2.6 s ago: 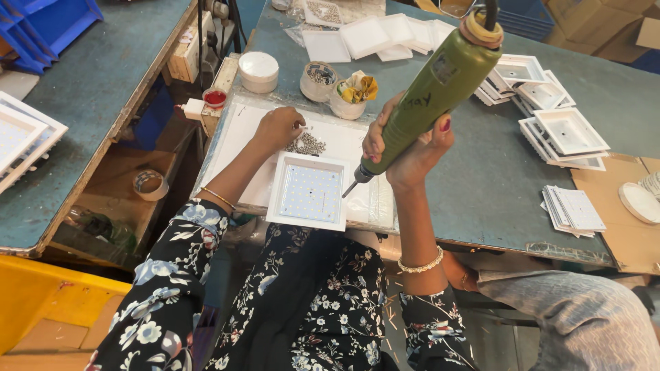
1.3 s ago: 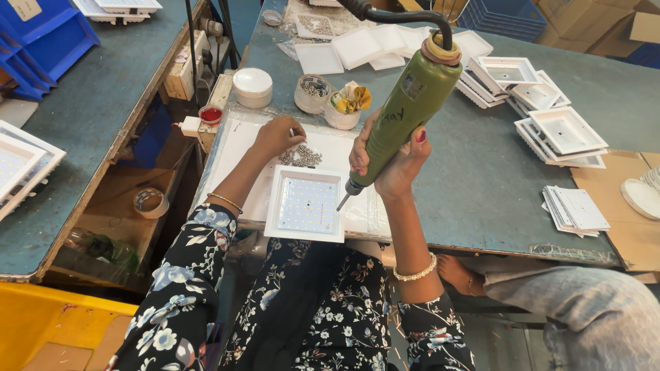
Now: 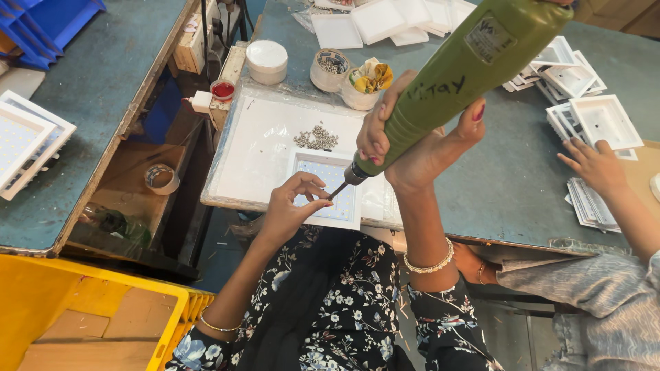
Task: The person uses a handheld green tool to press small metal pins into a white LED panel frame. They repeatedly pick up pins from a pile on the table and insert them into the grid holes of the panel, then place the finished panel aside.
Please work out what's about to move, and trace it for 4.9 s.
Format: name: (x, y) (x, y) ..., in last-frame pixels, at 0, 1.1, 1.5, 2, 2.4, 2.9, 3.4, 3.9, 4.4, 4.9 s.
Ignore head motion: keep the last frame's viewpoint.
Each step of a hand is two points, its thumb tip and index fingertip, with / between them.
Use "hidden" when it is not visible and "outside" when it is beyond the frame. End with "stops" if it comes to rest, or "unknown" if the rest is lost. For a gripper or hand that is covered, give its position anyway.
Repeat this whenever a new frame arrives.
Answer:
green electric screwdriver: (449, 82) (328, 56) (321, 60) (361, 51) (395, 72) (387, 80) (406, 80) (402, 87) (397, 91) (395, 92)
left hand: (330, 202)/(322, 186) (301, 171)/(290, 184) (300, 171)/(288, 184) (294, 155)/(288, 163) (301, 136)/(294, 136) (292, 124)/(289, 117) (302, 191)/(309, 182) (313, 206)/(315, 168) (315, 207)/(319, 169) (316, 209)/(318, 174)
right hand: (495, 109)/(392, 123) (350, 66)/(305, 83) (344, 68)/(300, 87) (388, 56)/(329, 73) (426, 84)/(359, 99) (422, 88)/(356, 103) (467, 91)/(371, 107) (459, 101)/(361, 116) (450, 105)/(360, 120) (443, 111)/(356, 124)

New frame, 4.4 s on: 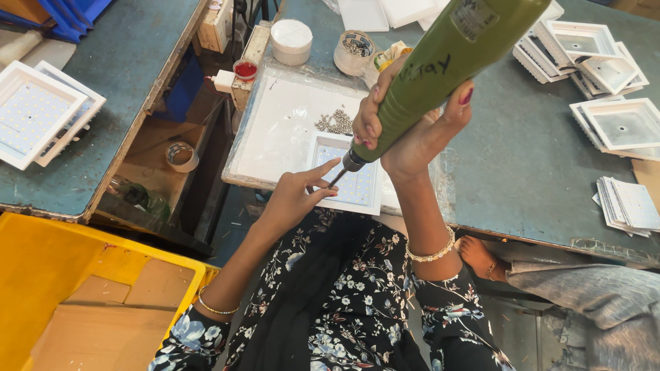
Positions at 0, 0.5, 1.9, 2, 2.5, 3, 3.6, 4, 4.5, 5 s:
green electric screwdriver: (428, 74) (425, 76) (374, 103) (376, 108) (376, 106) (457, 115) (460, 124) (459, 132) (469, 164) (433, 100)
left hand: (332, 192)/(338, 154) (333, 195)/(337, 159) (311, 180)/(310, 201) (312, 178)/(311, 200) (314, 175)/(312, 197) (323, 152)/(306, 168) (325, 145)/(306, 162) (324, 144)/(306, 162) (322, 144)/(306, 162) (323, 143)/(308, 154)
right hand: (482, 90)/(386, 104) (475, 97)/(382, 108) (400, 127)/(337, 127) (404, 132)/(338, 131) (405, 126)/(341, 125) (484, 135)/(414, 130) (485, 147)/(412, 146) (489, 148)/(412, 152) (482, 195)/(415, 164) (452, 126)/(397, 127)

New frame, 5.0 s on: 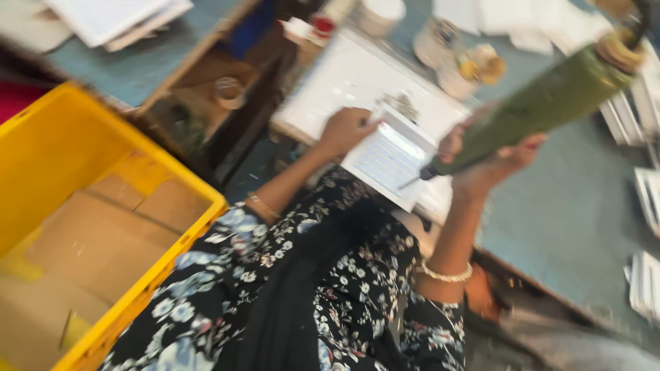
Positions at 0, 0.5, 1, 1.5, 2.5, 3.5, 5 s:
green electric screwdriver: (526, 111) (477, 118) (506, 126) (572, 78) (568, 87) (569, 96) (519, 41)
left hand: (382, 123)/(362, 131) (363, 123)/(345, 134) (373, 131)/(362, 134) (376, 132)/(358, 142) (378, 131)/(357, 142) stops
right hand: (538, 143)/(473, 128) (502, 134)/(456, 122) (464, 123)/(471, 122) (513, 82)/(519, 80) (517, 89)/(523, 89) (520, 88)/(518, 95) (464, 49)/(466, 50)

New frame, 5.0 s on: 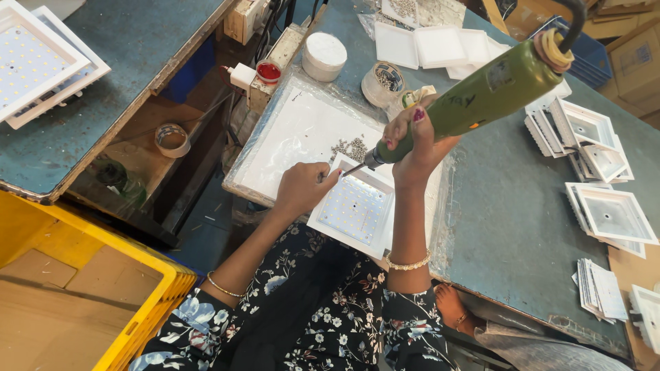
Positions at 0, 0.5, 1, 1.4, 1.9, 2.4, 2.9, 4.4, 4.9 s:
green electric screwdriver: (469, 103) (458, 93) (522, 196) (495, 191) (439, 184) (460, 183) (461, 173) (438, 159) (456, 166)
white square LED panel: (355, 207) (358, 201) (354, 200) (147, 137) outside (21, 22) (42, 42) (114, 37) (107, 36)
left hand: (339, 173)/(320, 187) (339, 175)/(321, 184) (307, 208)/(295, 207) (30, 203)/(41, 211) outside outside outside (40, 64)/outside (77, 58)/(31, 25)
right hand: (419, 109)/(419, 108) (402, 109)/(406, 105) (492, 204)/(472, 201) (453, 204)/(449, 208) (419, 185)/(418, 183) (417, 193)/(420, 198) (414, 189)/(415, 188) (399, 173)/(399, 178) (407, 185)/(408, 178)

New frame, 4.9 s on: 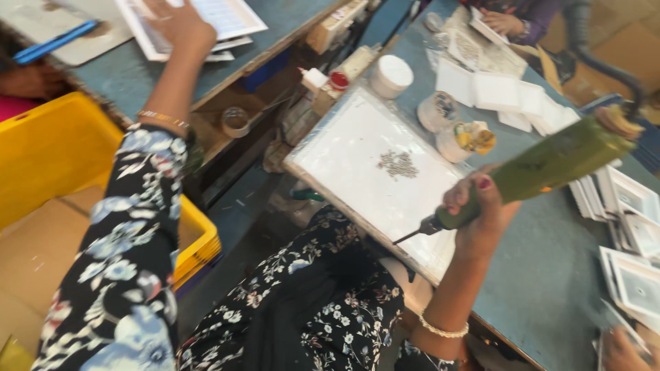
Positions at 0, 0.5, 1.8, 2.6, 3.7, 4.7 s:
green electric screwdriver: (536, 170) (539, 176) (561, 142) (427, 103) (360, 114) (442, 106)
white square LED panel: (214, 14) (211, 7) outside stops
white square LED panel: hidden (547, 208) (547, 208) (547, 208) (547, 208) (417, 224)
left hand: (204, 24)/outside (196, 14)/outside (344, 130)/(333, 88) (490, 139)/(468, 135) (400, 128)/(390, 132) (462, 197)/(447, 197)
right hand: (484, 179)/(483, 176) (486, 185)/(482, 185) (514, 161)/(506, 159) outside (533, 221)/(548, 218) (445, 241)/(437, 249)

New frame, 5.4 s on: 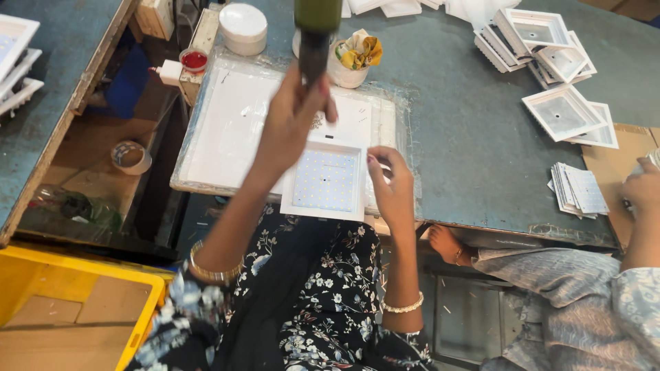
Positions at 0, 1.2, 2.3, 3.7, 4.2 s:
green electric screwdriver: (318, 12) outside hidden (442, 3) (456, 44)
white square LED panel: (326, 180) (328, 181) (328, 185) (301, 199) (301, 199)
left hand: (326, 89)/(328, 84) (307, 104)/(299, 103) (298, 106)/(293, 102) (312, 213)/(306, 202) (321, 225)/(323, 203)
right hand: (371, 160)/(370, 154) (377, 174)/(376, 173) (378, 180)/(377, 177) (524, 8)/(362, 37) (525, 84)/(381, 81)

